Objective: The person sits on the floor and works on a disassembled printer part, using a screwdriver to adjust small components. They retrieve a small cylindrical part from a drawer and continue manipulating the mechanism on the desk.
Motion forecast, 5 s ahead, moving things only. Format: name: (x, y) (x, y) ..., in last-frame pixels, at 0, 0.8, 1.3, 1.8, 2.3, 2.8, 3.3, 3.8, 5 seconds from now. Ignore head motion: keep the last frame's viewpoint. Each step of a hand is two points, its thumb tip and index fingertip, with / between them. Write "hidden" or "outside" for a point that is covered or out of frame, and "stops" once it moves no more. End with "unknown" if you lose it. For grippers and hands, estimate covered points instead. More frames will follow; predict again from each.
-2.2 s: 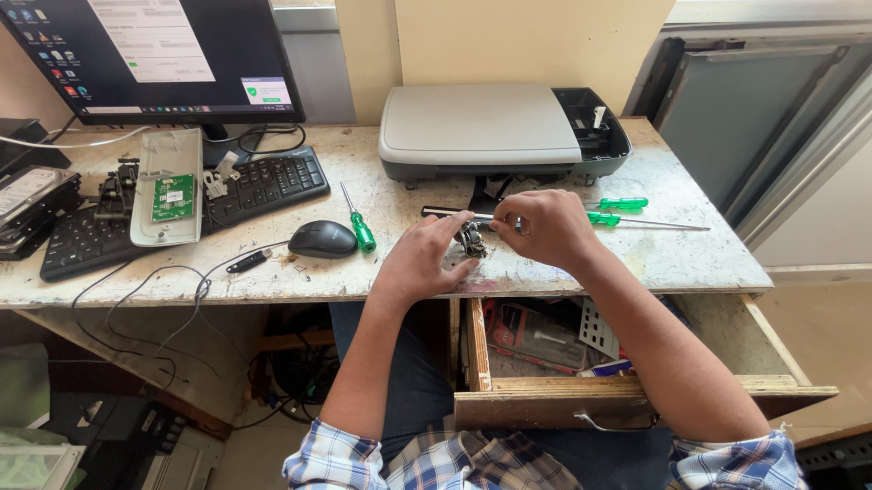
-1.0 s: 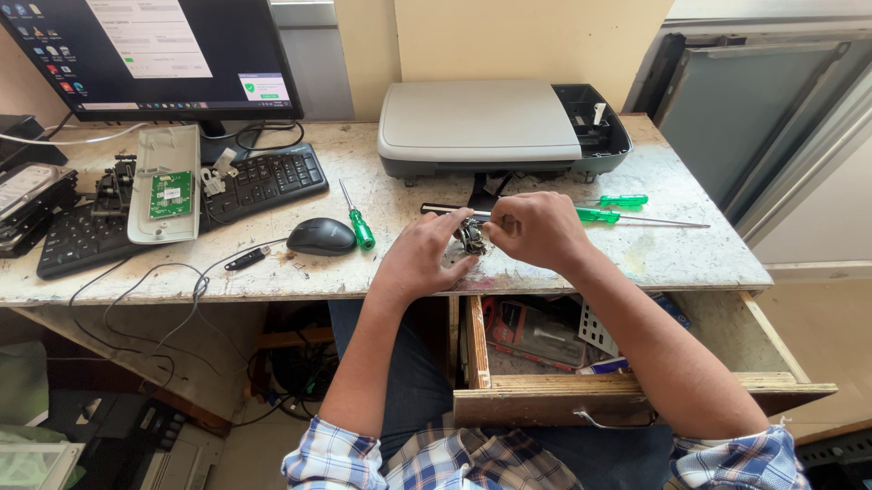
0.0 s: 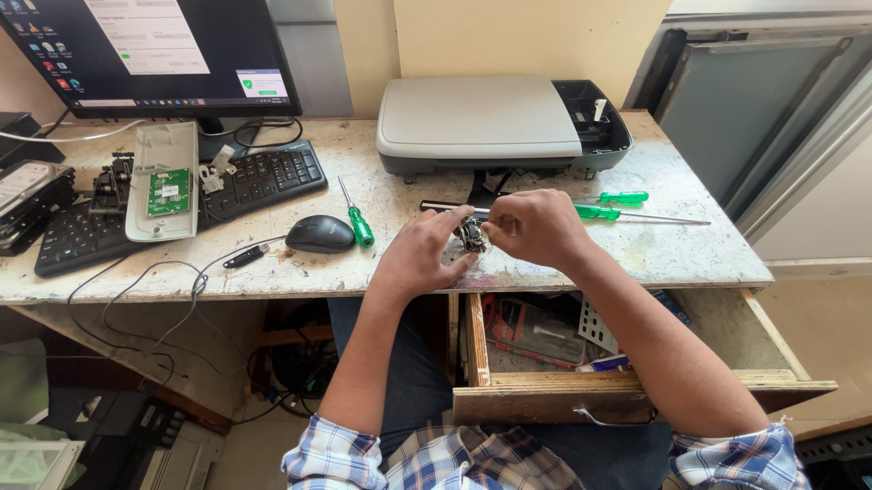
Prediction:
right hand: (487, 227)/(496, 223) (479, 236)/(490, 231) (483, 224)/(473, 214) (487, 221)/(466, 213) (486, 220)/(479, 217) (490, 215)/(483, 209) (484, 220)/(480, 215) stops

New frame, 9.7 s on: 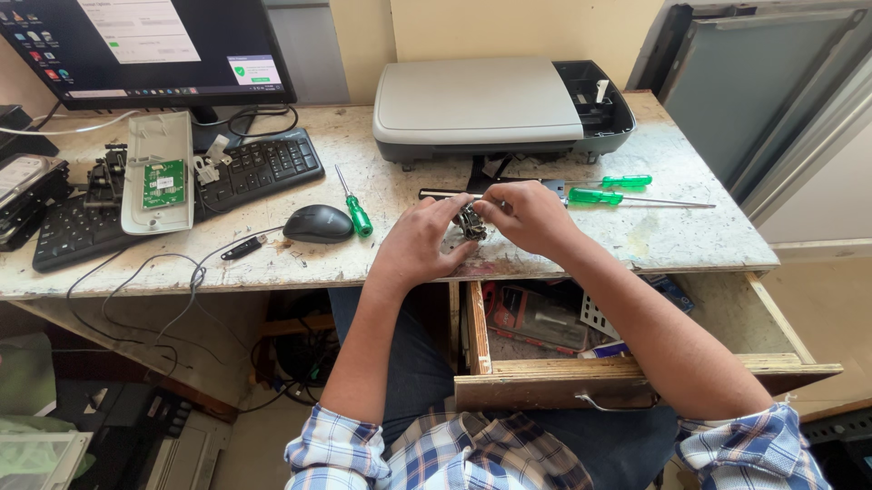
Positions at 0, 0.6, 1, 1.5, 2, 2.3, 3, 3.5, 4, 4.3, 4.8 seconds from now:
small silver precision screwdriver: (500, 204) (496, 207) (503, 202) (502, 202) (506, 203) (507, 202) (515, 194) (509, 199) stops
right hand: (476, 207)/(487, 210) (477, 218)/(482, 211) (480, 208)/(482, 198) (480, 211)/(482, 202) (478, 204)/(488, 203) (482, 209)/(491, 206) (485, 193)/(495, 191) (493, 201)/(496, 198) (503, 198)/(506, 195) (502, 199)/(506, 197) (493, 200)/(498, 196)

